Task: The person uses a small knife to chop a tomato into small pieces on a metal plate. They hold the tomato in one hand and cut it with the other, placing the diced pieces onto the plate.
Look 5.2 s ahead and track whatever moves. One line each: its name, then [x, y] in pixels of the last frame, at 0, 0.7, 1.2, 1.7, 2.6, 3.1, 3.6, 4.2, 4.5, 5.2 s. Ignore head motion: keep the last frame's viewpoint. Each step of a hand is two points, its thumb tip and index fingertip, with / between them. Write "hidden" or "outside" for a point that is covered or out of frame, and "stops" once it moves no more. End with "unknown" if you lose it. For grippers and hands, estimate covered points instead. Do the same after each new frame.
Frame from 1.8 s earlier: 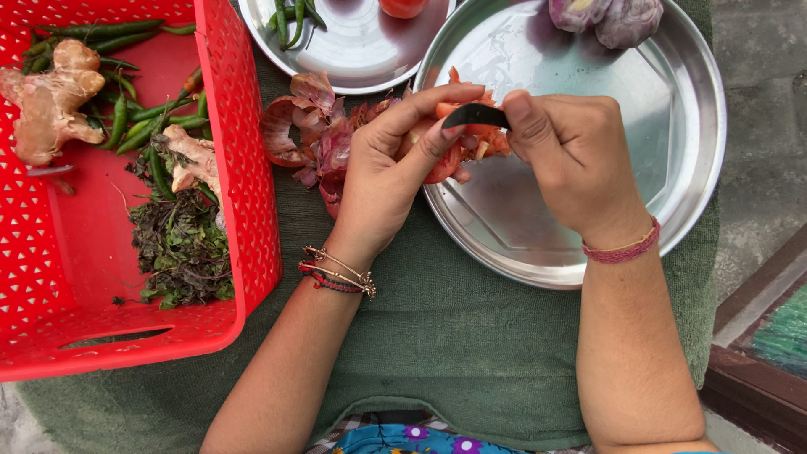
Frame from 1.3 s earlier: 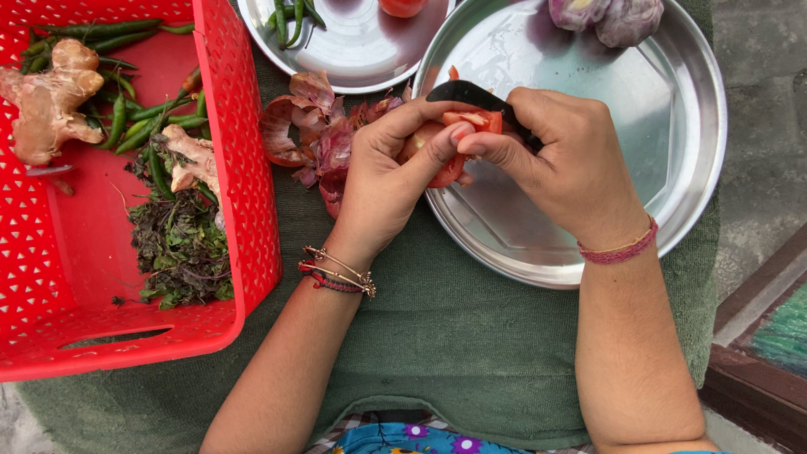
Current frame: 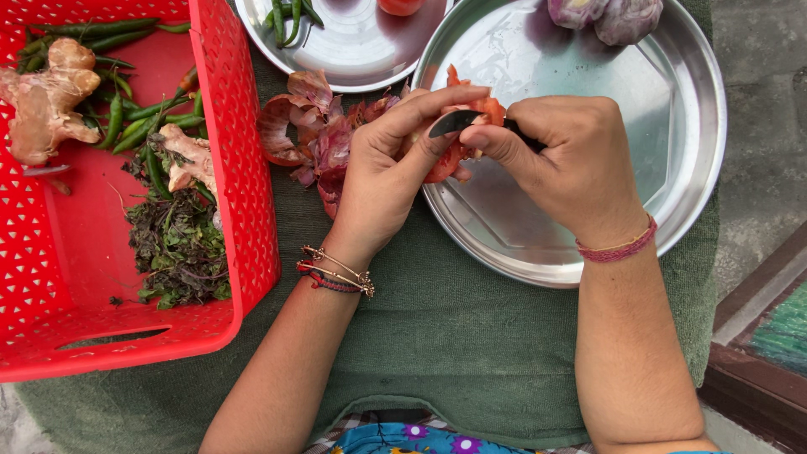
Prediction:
small black curved knife: [477, 119] [484, 97] [463, 119] [470, 126] [491, 129] [496, 90] [487, 89] [498, 118] [467, 118] [485, 100]
cut tomato: [446, 146] [449, 145] [451, 150] [445, 150] [430, 143] [444, 140] [444, 141] [436, 143] [427, 144] [437, 142]
left hand: [452, 125]/[474, 91] [456, 132]/[478, 111] [459, 128]/[485, 97] [453, 124]/[477, 92] [443, 108]/[463, 81] [457, 127]/[475, 99] [458, 131]/[476, 101] [457, 132]/[473, 99] [454, 130]/[468, 94] [457, 132]/[470, 115]
right hand: [464, 140]/[501, 150] [465, 142]/[510, 139] [464, 142]/[513, 160] [482, 116]/[497, 153] [516, 96]/[523, 156] [465, 147]/[519, 135] [462, 138]/[514, 133] [464, 132]/[503, 150] [478, 116]/[488, 147] [458, 152]/[514, 142]

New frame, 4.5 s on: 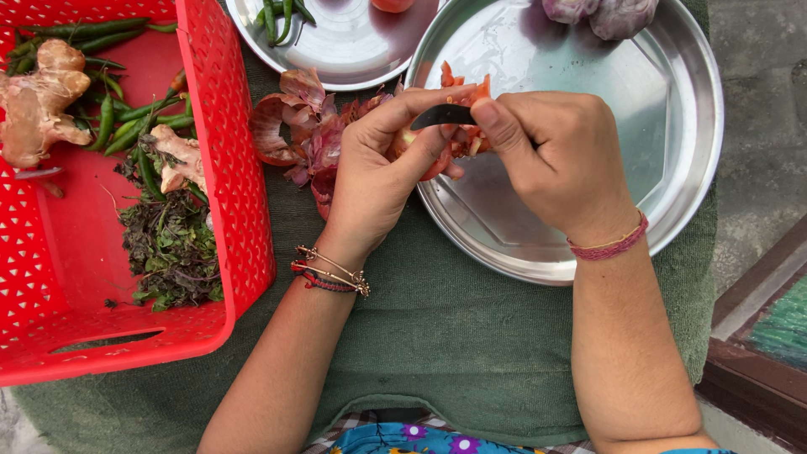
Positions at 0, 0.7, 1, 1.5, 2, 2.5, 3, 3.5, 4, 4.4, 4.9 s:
small black curved knife: [462, 115] [480, 96] [478, 97] [455, 102] [496, 85] [524, 74] [504, 83] [491, 100] [457, 104] [443, 134] [452, 136]
cut tomato: [421, 141] [432, 139] [428, 142] [422, 141] [420, 136] [441, 128] [460, 130] [485, 143] [469, 125] [460, 116] [433, 104]
left hand: [448, 127]/[463, 91] [452, 129]/[465, 112] [449, 124]/[463, 111] [447, 124]/[462, 109] [454, 125]/[462, 104] [456, 139]/[408, 63] [451, 137]/[464, 93] [456, 151]/[485, 116] [454, 162]/[454, 97] [468, 175]/[426, 108] [468, 158]/[434, 47]
right hand: [472, 113]/[483, 144] [453, 149]/[510, 139] [454, 131]/[497, 138] [457, 121]/[482, 141] [526, 72]/[529, 148] [491, 88]/[554, 143] [447, 191]/[527, 132] [443, 204]/[534, 144] [452, 180]/[496, 143] [467, 153]/[464, 151] [472, 124]/[477, 167]

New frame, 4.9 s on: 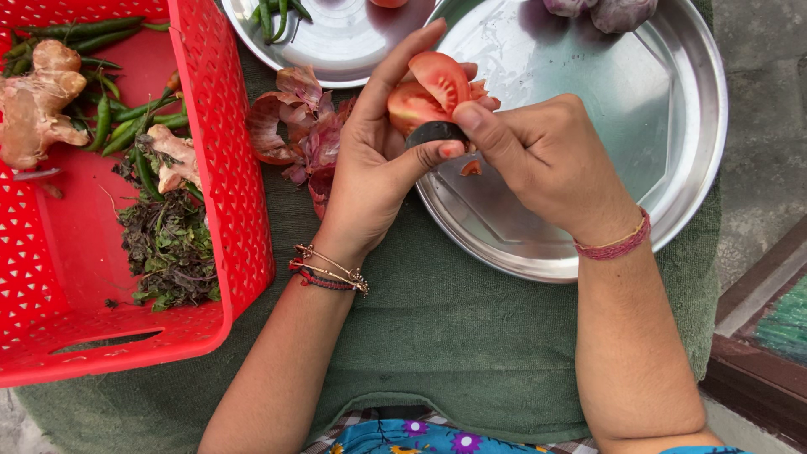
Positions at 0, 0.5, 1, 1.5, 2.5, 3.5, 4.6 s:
small black curved knife: [446, 131] [480, 96] [475, 109] [469, 111] [463, 108] [475, 92] [455, 116]
cut tomato: [426, 98] [437, 123] [442, 130] [418, 122] [435, 125] [432, 125] [417, 128]
left hand: [462, 154]/[426, 40] [433, 111]/[439, 94] [437, 122]/[444, 113] [441, 126]/[436, 103] [454, 131]/[455, 116] [453, 132]/[457, 102] [449, 125]/[460, 93]
right hand: [466, 119]/[473, 163] [444, 174]/[511, 144] [450, 175]/[497, 151] [466, 131]/[473, 132] [458, 152]/[479, 143] [451, 139]/[503, 136] [479, 100]/[464, 136]

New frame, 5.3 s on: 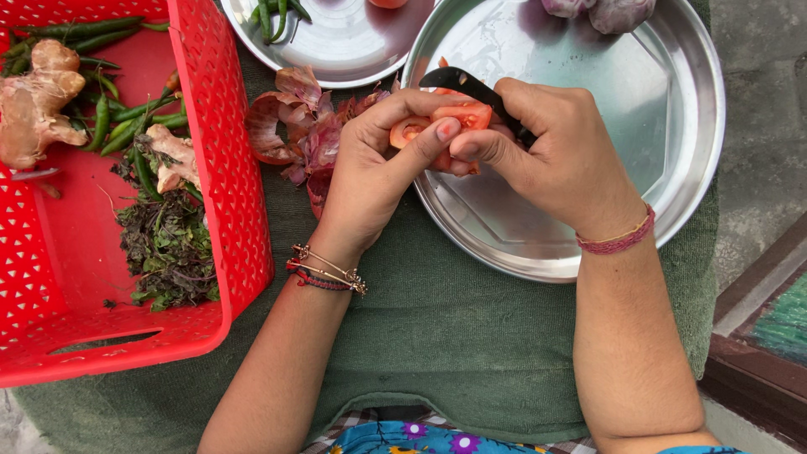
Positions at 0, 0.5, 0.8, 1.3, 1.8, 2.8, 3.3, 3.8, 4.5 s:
small black curved knife: [482, 91] [459, 109] [492, 79] [464, 108] [472, 95] [466, 115] [454, 111] [468, 113] [471, 90]
cut tomato: [439, 129] [416, 126] [437, 126] [428, 131] [417, 126] [438, 137] [419, 130] [410, 123] [421, 130]
left hand: [446, 127]/[463, 107] [441, 120]/[451, 94] [439, 113]/[459, 95] [445, 126]/[458, 119] [439, 110]/[456, 84] [450, 128]/[469, 112] [446, 129]/[453, 103] [434, 111]/[441, 77] [447, 125]/[458, 100]
right hand: [455, 147]/[491, 142] [463, 122]/[457, 136] [449, 166]/[520, 140] [450, 141]/[465, 138] [495, 95]/[508, 153] [437, 174]/[504, 149] [448, 142]/[459, 140] [493, 109]/[491, 161] [444, 143]/[495, 132]

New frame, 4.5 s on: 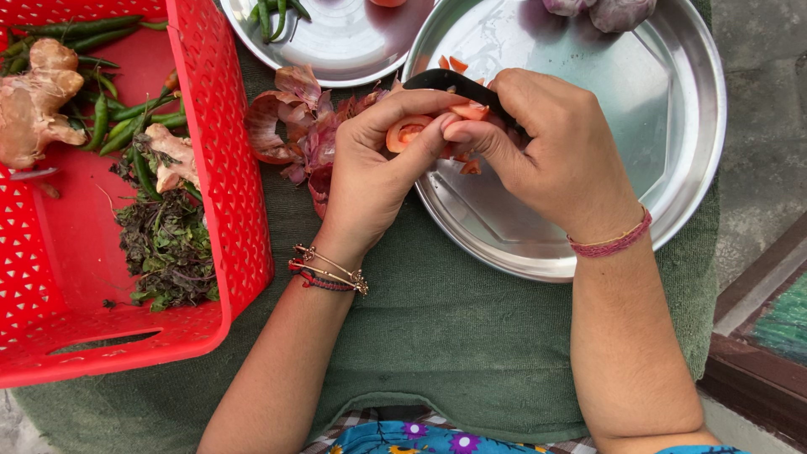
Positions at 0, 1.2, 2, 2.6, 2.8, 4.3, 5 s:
small black curved knife: [472, 90] [489, 82] [456, 110] [464, 93] [469, 97] [463, 102] [490, 55]
left hand: [448, 125]/[458, 100] [443, 115]/[452, 101] [446, 126]/[454, 106] [450, 129]/[462, 107] [452, 128]/[463, 108] [447, 122]/[456, 110] [443, 116]/[450, 61]
right hand: [445, 143]/[496, 132] [454, 154]/[520, 142] [450, 132]/[458, 143] [441, 155]/[482, 141] [444, 144]/[468, 133] [448, 133]/[464, 133] [539, 54]/[527, 114]

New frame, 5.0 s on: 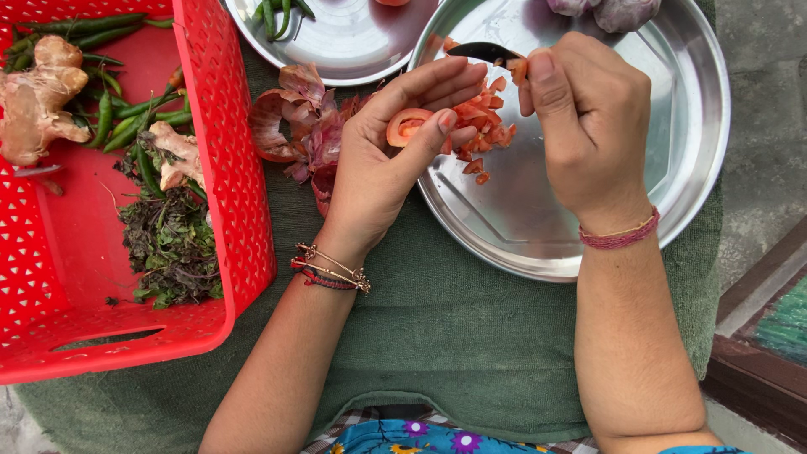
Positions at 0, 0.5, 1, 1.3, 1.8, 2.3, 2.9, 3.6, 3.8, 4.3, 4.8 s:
small black curved knife: [497, 54] [518, 56] [548, 38] [526, 32] [558, 44] [562, 39] [490, 83] [453, 95] [504, 107] [443, 113] [477, 59]
cut tomato: [412, 127] [415, 127] [431, 118] [457, 106] [462, 93] [469, 107] [476, 127] [476, 111] [469, 99] [473, 107] [504, 47]
left hand: [449, 115]/[456, 60] [453, 117]/[461, 52] [452, 135]/[434, 72] [453, 128]/[432, 77] [464, 136]/[450, 57] [471, 146]/[459, 77] [463, 152]/[478, 105] [436, 143]/[463, 90] [450, 152]/[446, 68] [465, 152]/[446, 90] [437, 157]/[429, 39]
right hand: [547, 54]/[532, 114] [483, 91]/[537, 106] [512, 65]/[540, 83] [575, 54]/[537, 95] [506, 80]/[570, 115] [535, 71]/[543, 39] [440, 177]/[501, 120] [451, 157]/[519, 137] [466, 134]/[510, 143] [464, 143]/[472, 151] [510, 91]/[521, 151]

